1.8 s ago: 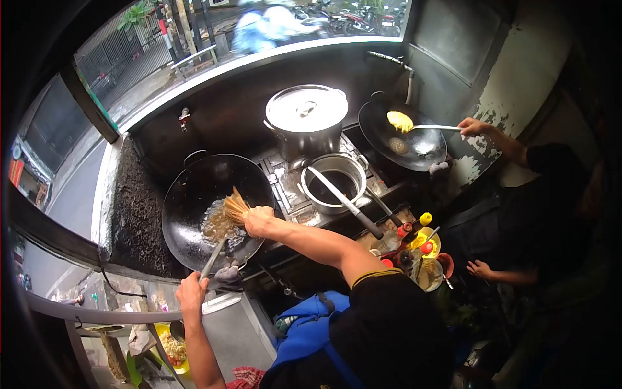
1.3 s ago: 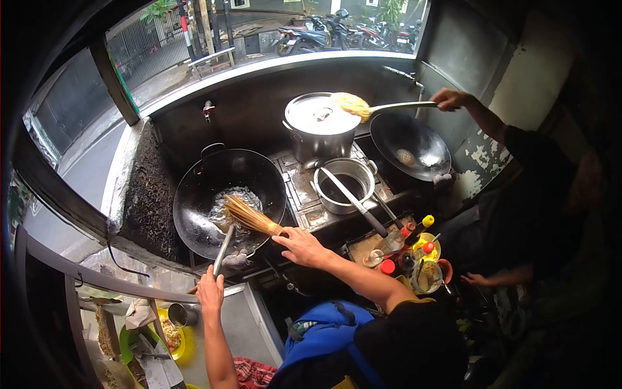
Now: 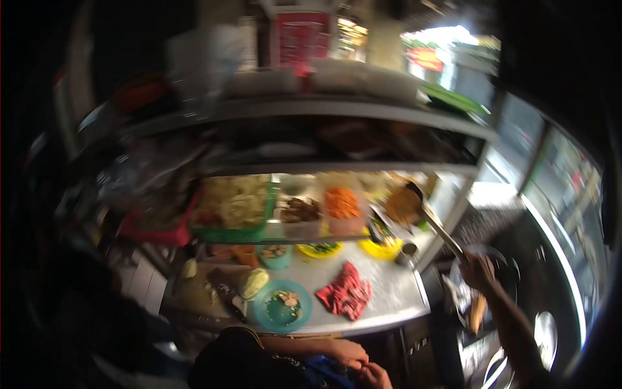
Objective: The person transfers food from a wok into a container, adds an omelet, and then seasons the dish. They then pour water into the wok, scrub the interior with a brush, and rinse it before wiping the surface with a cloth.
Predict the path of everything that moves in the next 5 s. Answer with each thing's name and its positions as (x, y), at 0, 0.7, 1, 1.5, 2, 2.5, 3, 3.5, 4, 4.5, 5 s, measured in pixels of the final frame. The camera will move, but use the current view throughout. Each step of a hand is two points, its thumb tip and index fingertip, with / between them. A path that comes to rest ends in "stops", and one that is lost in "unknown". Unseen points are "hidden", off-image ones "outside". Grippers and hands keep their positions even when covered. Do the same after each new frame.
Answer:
bamboo wok brush: (477, 311) (477, 311) (477, 311) (477, 311) (477, 311) (481, 307) (468, 304) (492, 309) (472, 307) (474, 303) (470, 286)
long-handled metal wok spatula: (453, 294) (453, 294) (453, 294) (453, 294) (453, 294) (458, 288) (447, 296) (454, 295) (454, 293) (435, 285) (426, 268)
left hand: (358, 369)/(362, 366) (305, 330)/(310, 324) (308, 335)/(314, 325) (342, 362)/(360, 352) (382, 379)/(399, 375) (453, 291)/(460, 284) (448, 284)/(451, 279) (455, 281)/(455, 278) (460, 277)/(458, 275) (432, 274)/(425, 280) (420, 263)/(414, 272)
right hand: (405, 325)/(400, 317) (280, 333)/(272, 329) (291, 345)/(284, 341) (325, 375)/(316, 367) (360, 385)/(353, 376) (471, 324)/(476, 323) (472, 319)/(480, 312) (491, 312)/(494, 311) (479, 321)/(482, 317) (483, 313)/(484, 311) (479, 292)/(481, 289)

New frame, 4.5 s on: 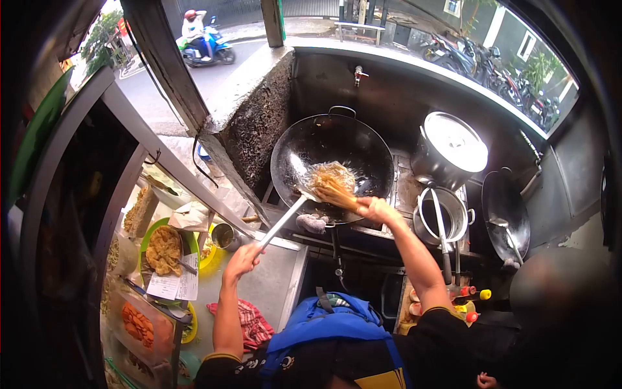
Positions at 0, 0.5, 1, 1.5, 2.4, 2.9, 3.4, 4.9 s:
bamboo wok brush: (337, 194) (313, 184) (327, 182) (345, 200) (412, 153) (450, 186) (458, 198) (322, 211)
long-handled metal wok spatula: (283, 221) (255, 225) (262, 240) (266, 243) (376, 219) (416, 209) (428, 209) (413, 207)
small grey cloth: (312, 223) (312, 223) (312, 223) (312, 223) (312, 223) (312, 223) (312, 223) (285, 260)
left hand: (261, 247)/(265, 254) (238, 267)/(246, 274) (241, 285)/(248, 289) (245, 284)/(251, 290) (351, 254)/(350, 262) (405, 232)/(400, 243) (418, 239)/(415, 247) (285, 260)/(290, 263)
right hand: (359, 209)/(357, 199) (329, 194)/(328, 184) (337, 200)/(335, 189) (371, 212)/(365, 202) (435, 182)/(435, 169) (464, 226)/(465, 210) (474, 239)/(474, 225) (357, 218)/(353, 207)

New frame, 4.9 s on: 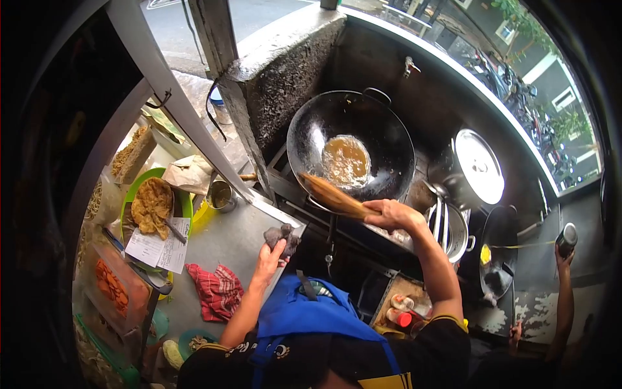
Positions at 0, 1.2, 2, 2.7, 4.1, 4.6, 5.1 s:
bamboo wok brush: (336, 197) (345, 136) (331, 143) (344, 193) (335, 148) (351, 167) (326, 156)
small grey cloth: (282, 238) (319, 205) (319, 205) (321, 205) (319, 212) stops
left hand: (284, 240)/(287, 242) (327, 207)/(321, 217) (329, 208)/(322, 223) (330, 209)/(325, 220) (328, 258)/(319, 261) (331, 256)/(324, 270) (329, 260)/(326, 256)
right hand: (373, 218)/(370, 204) (362, 165)/(368, 156) (354, 171)/(361, 166) (360, 203)/(366, 198) (355, 176)/(359, 164) (371, 197)/(374, 184) (344, 180)/(348, 168)

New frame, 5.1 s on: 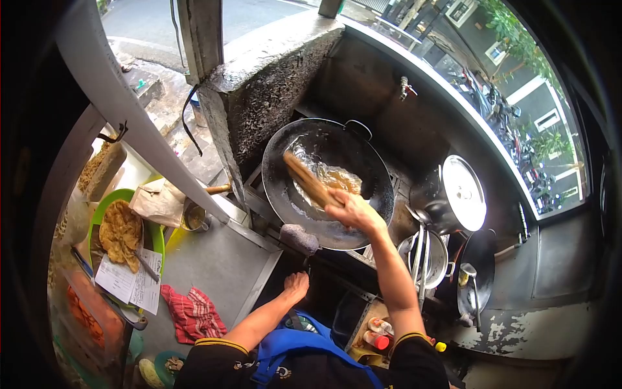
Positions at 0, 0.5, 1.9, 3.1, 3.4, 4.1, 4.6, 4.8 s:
bamboo wok brush: (311, 183) (338, 195) (415, 235) (428, 253) (417, 252) (399, 191) (297, 187) (379, 174)
large black wok: (328, 184) (328, 184) (356, 153) (353, 152) (341, 165) (331, 177) stops
small grey cloth: (299, 238) (299, 238) (346, 149) (337, 173) (316, 213) (299, 234) stops
left hand: (306, 284)/(302, 280) (310, 284)/(304, 280) (344, 150)/(360, 145) (334, 180)/(345, 170) (312, 223)/(324, 214) (294, 279)/(299, 277) (310, 289)/(302, 279) (310, 284)/(301, 280)
right hand: (330, 212)/(333, 197) (356, 230)/(358, 224) (411, 291)/(422, 272) (420, 306)/(423, 285) (418, 306)/(411, 281) (410, 213)/(412, 206) (334, 211)/(334, 203) (392, 196)/(397, 191)

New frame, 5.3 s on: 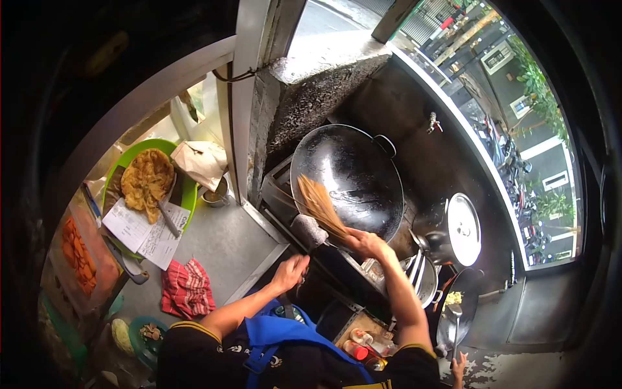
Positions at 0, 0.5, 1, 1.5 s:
bamboo wok brush: (324, 209) (363, 185) (310, 189) (359, 170)
small grey cloth: (308, 230) (311, 221) (307, 213) (312, 223)
left hand: (308, 259)/(304, 269) (313, 219)/(305, 232) (312, 209)/(301, 232) (316, 222)/(301, 240)
right hand: (361, 232)/(360, 225) (377, 211)/(375, 209) (346, 221)/(344, 221) (354, 197)/(356, 195)

